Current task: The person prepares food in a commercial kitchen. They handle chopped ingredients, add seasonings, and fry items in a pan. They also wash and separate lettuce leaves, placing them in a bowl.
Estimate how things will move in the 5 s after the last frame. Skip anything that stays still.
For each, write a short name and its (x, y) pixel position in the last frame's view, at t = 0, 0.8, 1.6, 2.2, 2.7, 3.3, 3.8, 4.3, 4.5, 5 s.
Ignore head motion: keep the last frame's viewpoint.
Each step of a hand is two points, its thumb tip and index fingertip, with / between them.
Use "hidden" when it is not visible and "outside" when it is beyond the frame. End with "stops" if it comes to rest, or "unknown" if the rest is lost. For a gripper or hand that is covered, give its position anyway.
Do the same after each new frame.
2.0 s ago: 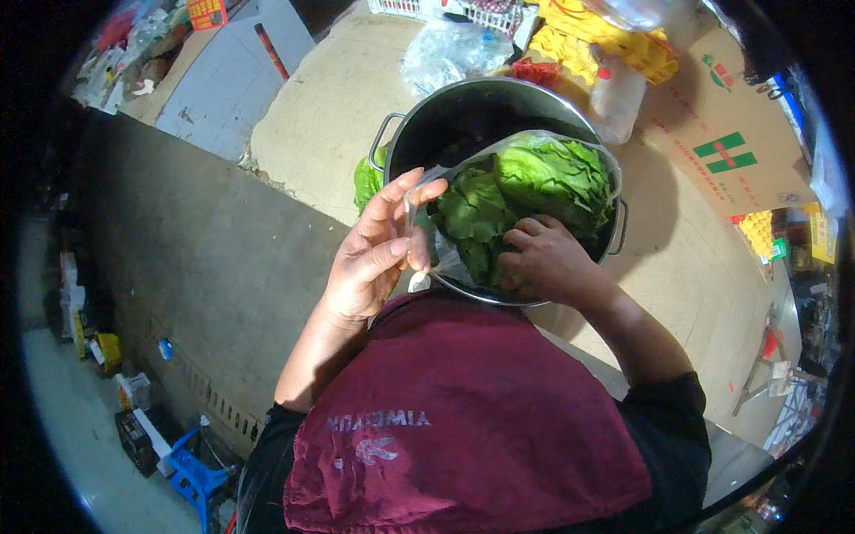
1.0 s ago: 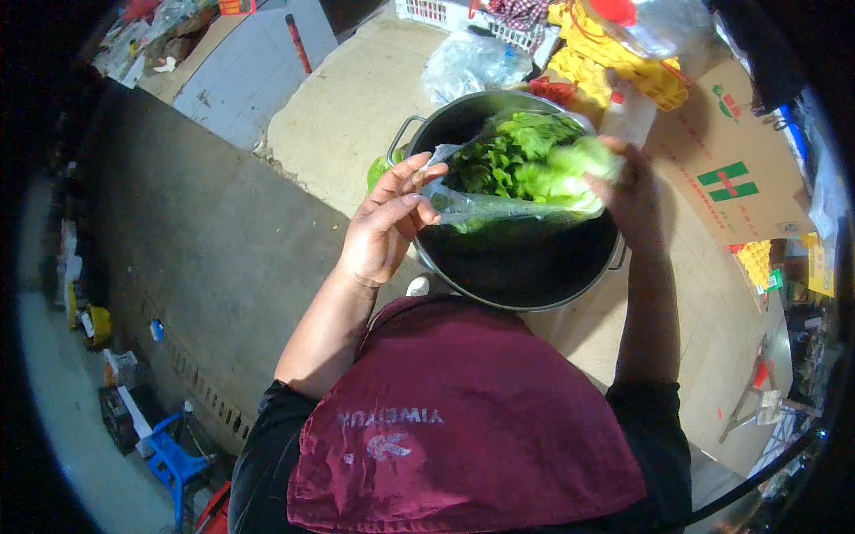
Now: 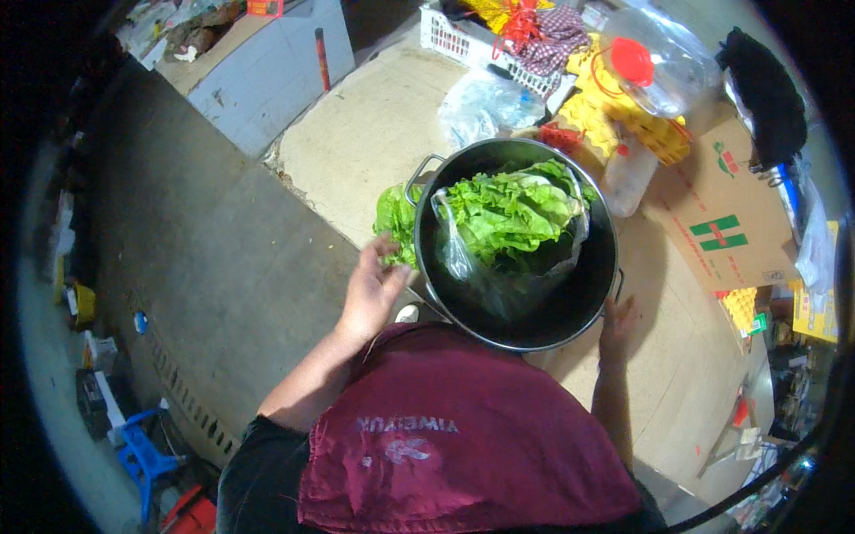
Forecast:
loose head of green lettuce: (397, 220) (432, 217) (527, 324) outside (551, 499) (568, 445) (597, 408) (569, 496) (557, 511) (557, 496)
large steel pot with two handles: (517, 244) (544, 172) stops
left hand: (411, 270)/(395, 237) (417, 197)/(375, 195) (558, 272)/(590, 287) (559, 530)/outside (601, 472)/(603, 492) (609, 429)/(614, 439) (633, 382)/(642, 411) (602, 460)/(620, 443) (629, 451)/(634, 450) (610, 441)/(601, 469)
right hand: (602, 295)/(617, 292) (532, 315)/(527, 309) (517, 413)/(574, 404) outside outside (537, 486)/(555, 484) (556, 504)/(569, 490) (559, 501)/(574, 479) (550, 515)/(561, 491) (557, 524)/(567, 485)

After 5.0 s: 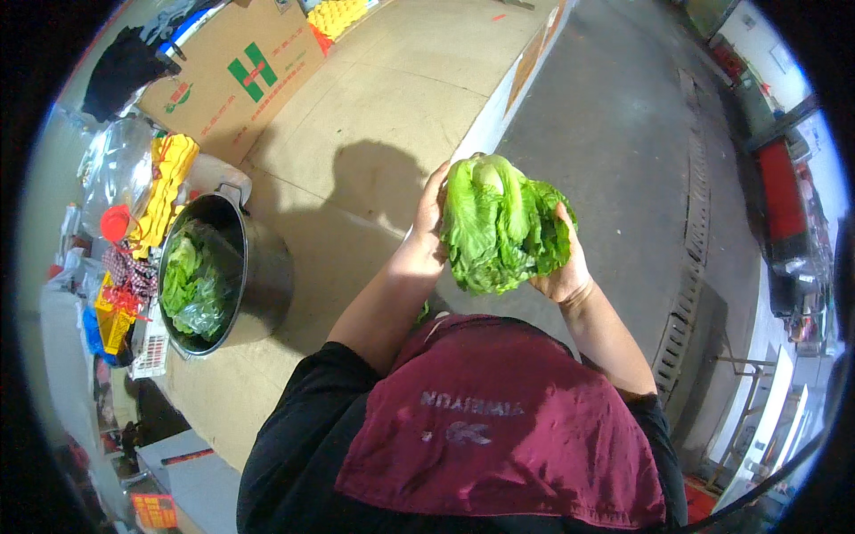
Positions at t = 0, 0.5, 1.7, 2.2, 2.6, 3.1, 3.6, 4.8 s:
loose head of green lettuce: (500, 223) (480, 233) (444, 173) (423, 171) (445, 180) (433, 175) (432, 199) (402, 233)
left hand: (441, 160)/(483, 158) (445, 169)/(482, 179) (377, 146)/(391, 111) (358, 150)/(374, 112) (394, 156)/(407, 111) (363, 155)/(386, 107) (385, 183)/(405, 128) (396, 199)/(434, 172)
right hand: (561, 199)/(510, 196) (502, 276)/(519, 218) (507, 274)/(510, 254) (484, 316)/(488, 305) (489, 227)/(487, 215) (484, 234)/(497, 217) (497, 242)/(515, 227) (460, 202)/(468, 205)

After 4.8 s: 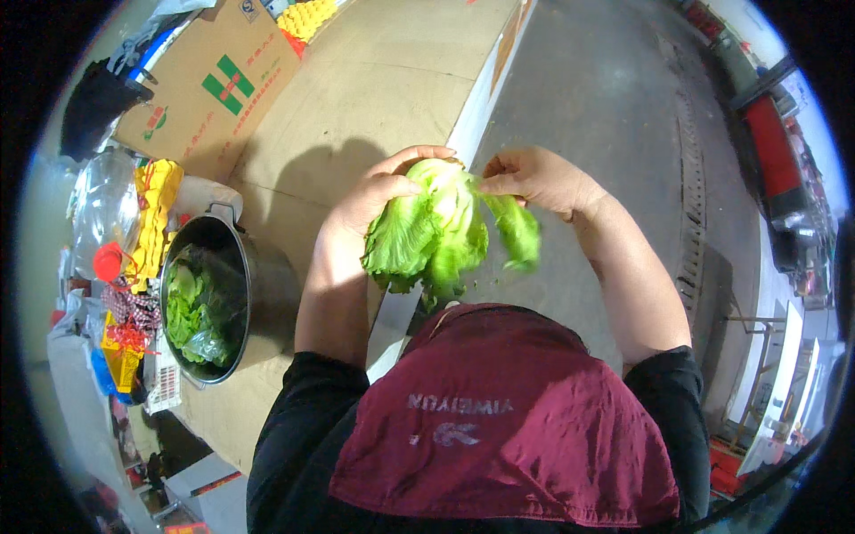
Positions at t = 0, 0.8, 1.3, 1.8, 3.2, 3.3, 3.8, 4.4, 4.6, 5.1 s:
loose head of green lettuce: (427, 227) (363, 194) (374, 190) (374, 177) (667, 136) (669, 129) (752, 146) (760, 125) (775, 156) (813, 222)
left hand: (419, 191)/(452, 159) (297, 170)/(337, 136) (309, 166)/(355, 135) (322, 154)/(340, 127) (668, 134)/(666, 137) (669, 128)/(669, 130) (751, 141)/(752, 152) (760, 121)/(760, 125) (776, 154)/(775, 158) (814, 220)/(812, 226)
right hand: (484, 188)/(489, 190) (472, 205)/(476, 191) (487, 252)/(486, 247) (440, 270)/(432, 248) (699, 154)/(686, 151) (706, 155)/(692, 148) (752, 259)/(747, 268) (782, 191)/(780, 191) (780, 228)/(779, 235) (809, 271)/(806, 274)

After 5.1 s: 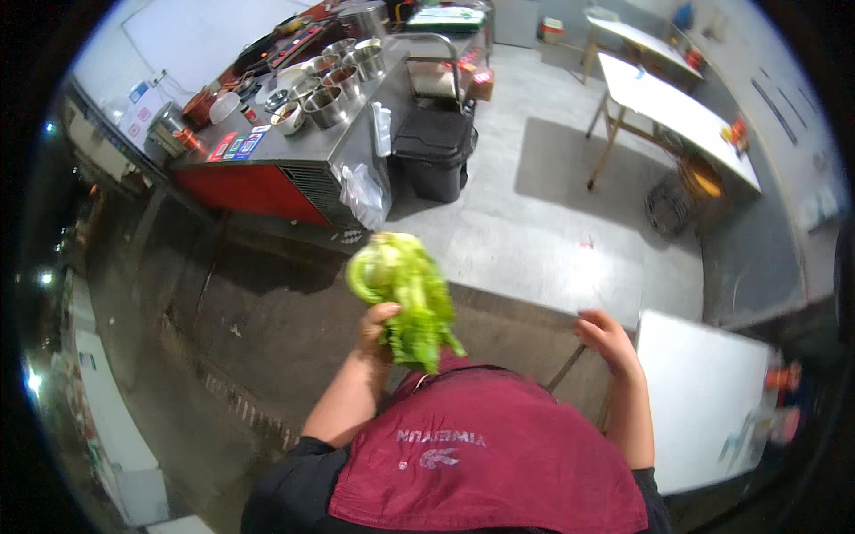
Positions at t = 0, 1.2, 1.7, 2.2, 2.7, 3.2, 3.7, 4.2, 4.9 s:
loose head of green lettuce: (403, 296) (478, 10) outside outside outside outside outside outside outside
left hand: (393, 303)/(418, 280) (475, 11)/(475, 14) outside outside outside outside outside outside outside
right hand: (581, 323)/(580, 316) outside outside outside outside outside outside outside outside

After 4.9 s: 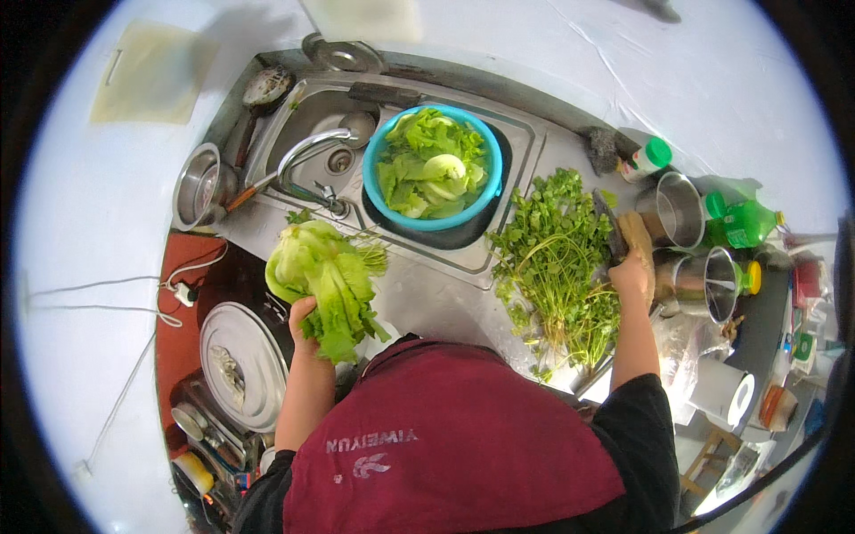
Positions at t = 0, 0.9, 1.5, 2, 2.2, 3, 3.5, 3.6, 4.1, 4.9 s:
loose head of green lettuce: (325, 283) (473, 304) (467, 310) (419, 252) (433, 169) (436, 168) (427, 159) (427, 159) (427, 159) hidden
dark-bladed kitchen knife: (611, 232) (582, 278) (509, 319) (526, 317) (554, 307) (611, 295) (603, 198) (604, 197) hidden hidden
left hand: (308, 298)/(330, 264) (483, 339)/(495, 269) (476, 315)/(483, 287) (434, 271)/(418, 214) (434, 185)/(413, 124) (430, 188)/(429, 153) (357, 279)/(350, 281) (353, 316)/(349, 310) (353, 456)/(345, 448) outside
right hand: (619, 270)/(637, 254) (585, 320)/(600, 309) (514, 359)/(522, 359) (528, 350)/(539, 348) (547, 343)/(559, 340) (600, 346)/(613, 322) (613, 244)/(615, 224) (617, 239)/(628, 224) (424, 263)/(410, 241) outside

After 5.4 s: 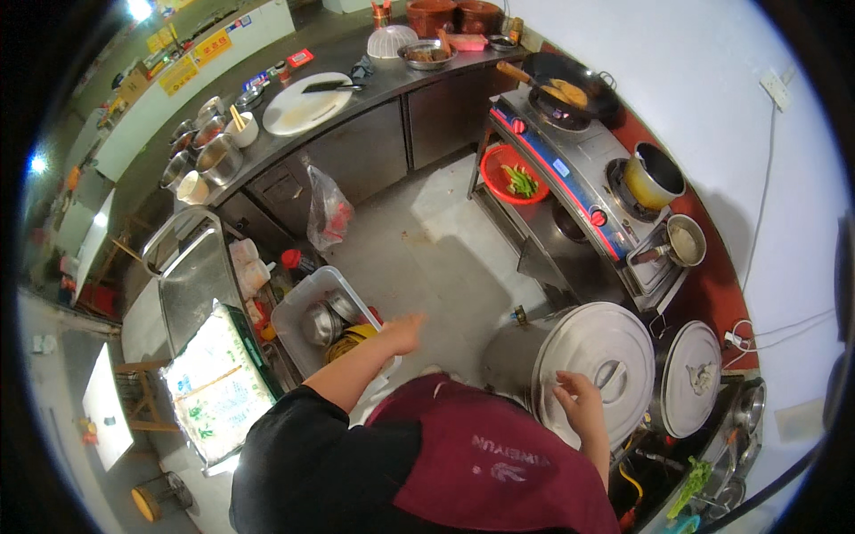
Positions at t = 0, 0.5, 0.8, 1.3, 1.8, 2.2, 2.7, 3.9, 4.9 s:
pair of wooden chopsticks: hidden hidden hidden (416, 51) (416, 51) (418, 59) (415, 61) (562, 51) (561, 74)
left hand: (418, 346)/(422, 315) (406, 266)/(411, 252) (375, 215)/(381, 209) (360, 146)/(362, 141) (346, 124)/(347, 123) (360, 90)/(363, 89) (381, 75)/(385, 74) (442, 51)/(449, 42) (404, 85)/(408, 80)
right hand: (554, 390)/(559, 374) (519, 296)/(522, 281) (451, 196)/(453, 185) (446, 77)/(434, 68) (441, 50)/(435, 52) (423, 63)/(420, 68) (415, 67)/(414, 69) (575, 62)/(575, 64) (573, 73)/(576, 81)

